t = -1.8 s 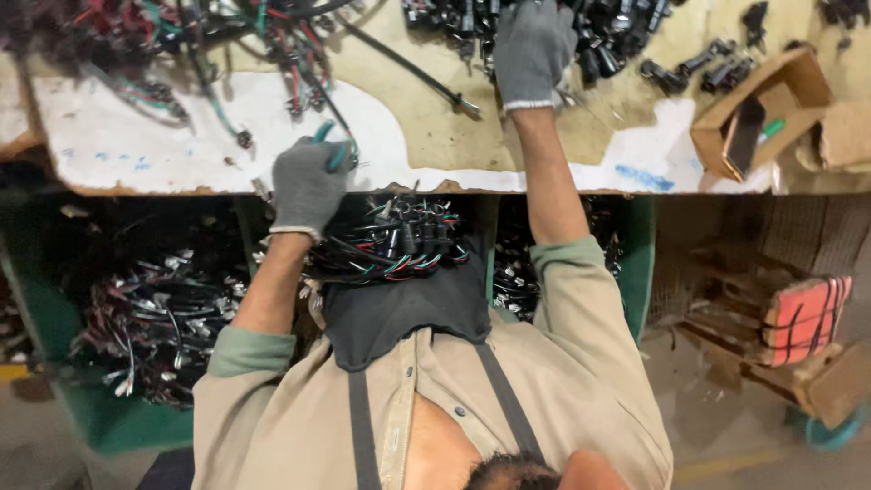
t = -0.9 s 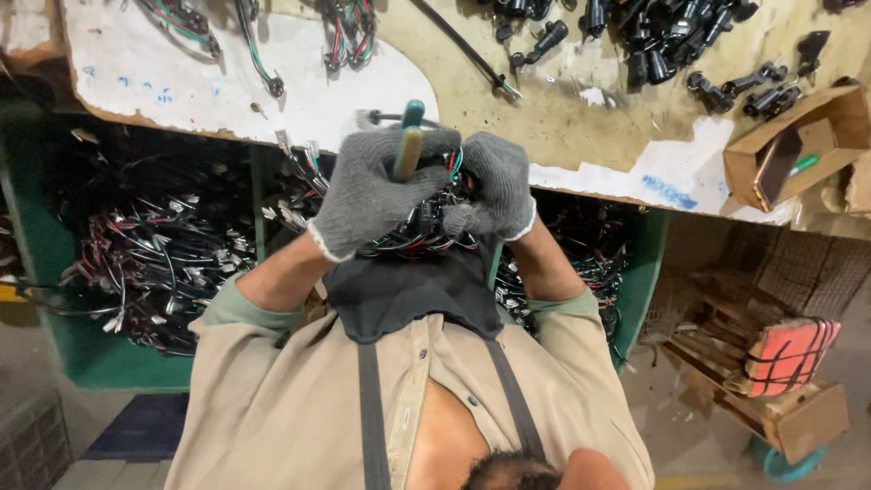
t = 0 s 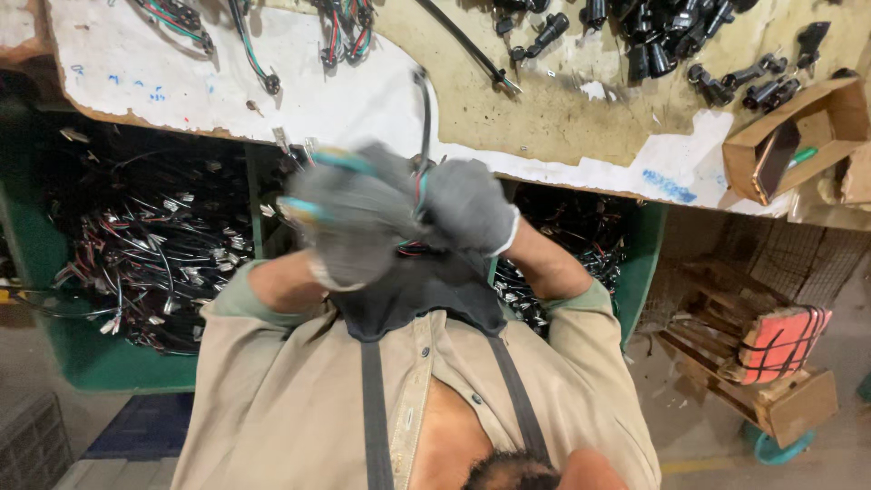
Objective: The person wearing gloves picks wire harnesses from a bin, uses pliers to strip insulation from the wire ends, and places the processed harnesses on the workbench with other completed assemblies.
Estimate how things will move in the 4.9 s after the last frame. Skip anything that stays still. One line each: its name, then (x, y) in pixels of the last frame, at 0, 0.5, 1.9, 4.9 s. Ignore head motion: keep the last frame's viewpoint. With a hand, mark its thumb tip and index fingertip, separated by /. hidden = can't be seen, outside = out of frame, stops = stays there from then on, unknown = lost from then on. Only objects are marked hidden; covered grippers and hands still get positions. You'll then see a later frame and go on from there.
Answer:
teal-handled pliers: (327, 188) (312, 35) (401, 162) hidden
black wire harness: (426, 136) (386, 211) hidden hidden
left hand: (414, 205)/(408, 194) (330, 47)/(325, 38) (432, 189)/(438, 143) unknown
right hand: (406, 225)/(415, 187) (436, 196)/(440, 151) (419, 236)/(423, 171) (514, 49)/(542, 33)

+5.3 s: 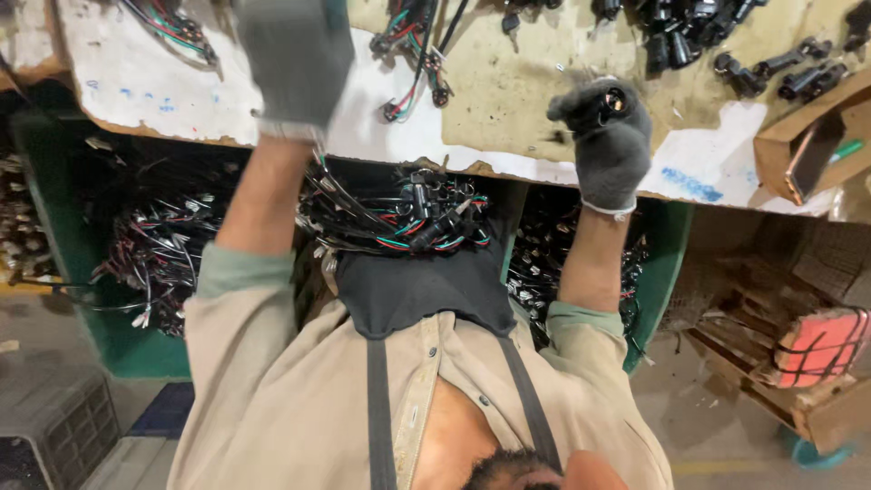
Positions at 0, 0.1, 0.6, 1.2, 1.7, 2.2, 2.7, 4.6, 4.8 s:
teal-handled pliers: hidden (377, 82) (394, 95) (402, 157) (304, 220) (415, 58) (412, 103) (388, 102) (323, 97)
black wire harness: (426, 34) (427, 43) (435, 29) (461, 117) (441, 156) (388, 222) hidden hidden hidden
black wire harness: hidden hidden outside outside outside (470, 32) (469, 85) (470, 70) (429, 81)
black ignition switch housing: (607, 103) (593, 96) (486, 164) (457, 196) hidden hidden hidden hidden hidden
left hand: (355, 36)/(352, 36) (377, 76)/(374, 74) (396, 115)/(399, 105) (436, 189)/(443, 154) (377, 234)/(373, 215) (401, 73)/(399, 69) (407, 115)/(406, 105) (398, 123)/(399, 105) (359, 130)/(366, 106)
right hand: (605, 118)/(589, 90) (603, 106)/(577, 86) (458, 160)/(475, 153) (424, 221)/(429, 166) (414, 234)/(430, 209) (425, 240)/(426, 202) unknown

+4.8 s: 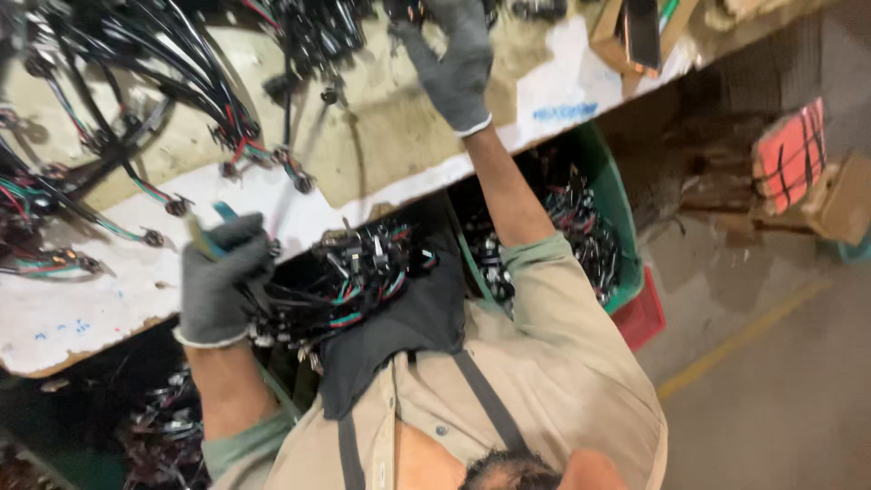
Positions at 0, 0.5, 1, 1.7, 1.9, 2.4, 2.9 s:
teal-handled pliers: (214, 234) (196, 260) (296, 250) (340, 338) (378, 389) (314, 161) (299, 202)
black wire harness: (299, 163) (260, 188) (323, 198) (319, 225) (320, 237) (312, 306) hidden
black wire harness: (287, 116) (287, 116) (287, 116) (287, 116) (287, 116) (287, 116) (309, 154)
black ignition switch housing: (410, 14) (388, 227) (384, 229) hidden hidden hidden hidden
left hand: (261, 241)/(258, 217) (265, 260)/(239, 222) (354, 253)/(341, 222) (413, 318)/(409, 303) (432, 356)/(435, 341) (344, 171)/(329, 174) (311, 214)/(306, 206)
right hand: (400, 17)/outside (361, 240)/(378, 222) (385, 268)/(362, 214) (378, 304)/(375, 276) (387, 293)/(386, 276) (375, 294)/(356, 262) (262, 69)/(265, 67)

